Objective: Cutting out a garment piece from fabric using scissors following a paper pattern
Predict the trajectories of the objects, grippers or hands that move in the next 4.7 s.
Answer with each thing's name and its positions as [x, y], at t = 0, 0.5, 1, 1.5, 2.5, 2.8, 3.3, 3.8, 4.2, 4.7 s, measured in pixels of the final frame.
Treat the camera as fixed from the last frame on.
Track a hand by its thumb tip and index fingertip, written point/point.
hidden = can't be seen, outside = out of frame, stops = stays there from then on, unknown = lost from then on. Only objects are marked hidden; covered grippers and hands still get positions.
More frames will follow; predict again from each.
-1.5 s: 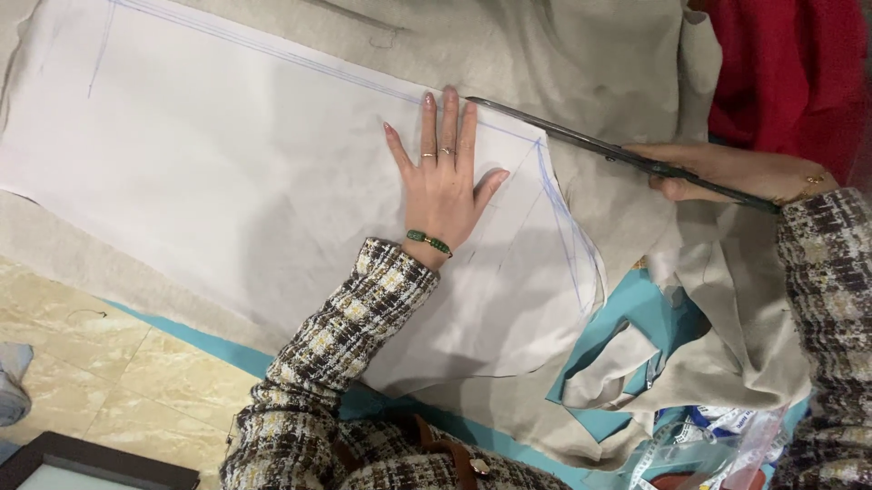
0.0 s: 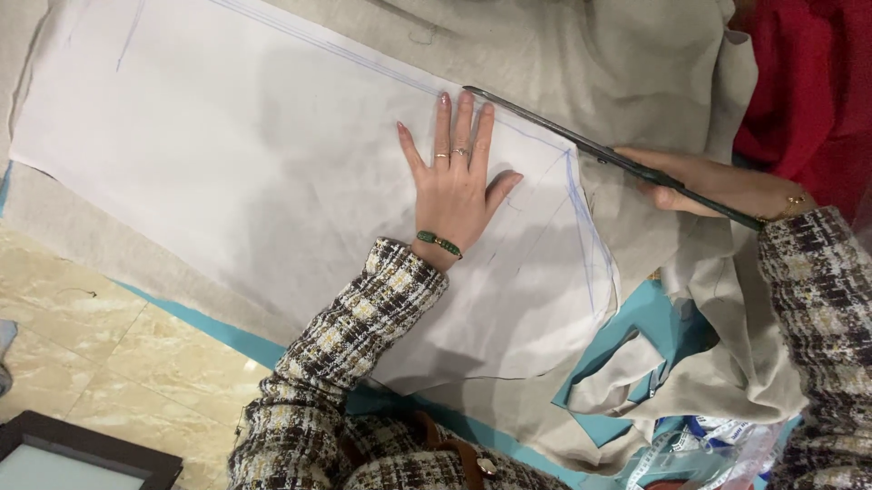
large dark tailor's scissors: [612, 157] [608, 158] [563, 142] [561, 141] [519, 130] [500, 118] [471, 104] [465, 101] [485, 114] [483, 114]
left hand: [526, 170]/[488, 105] [523, 171]/[482, 114] [521, 174]/[489, 131] [523, 178]/[492, 131] [485, 174]/[455, 132] [348, 101]/[292, 24] [306, 84]/[251, 6] [284, 71]/outside [276, 62]/outside [300, 84]/[257, 6]
right hand: [643, 198]/[606, 154] [640, 190]/[589, 161] [593, 176]/[556, 134] [586, 172]/[547, 143] [546, 163]/[515, 129] [523, 151]/[501, 116] [492, 136]/[474, 98] [486, 140]/[473, 91] [506, 148]/[487, 117] [503, 150]/[488, 103]

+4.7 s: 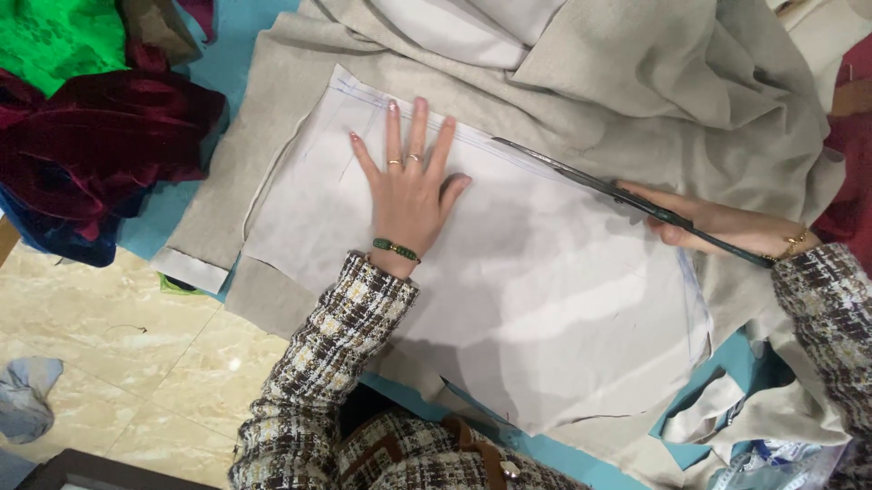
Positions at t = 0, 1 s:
left hand: [474, 175]/[450, 116] [493, 208]/[492, 145]
right hand: [655, 233]/[622, 185] [654, 241]/[620, 209]

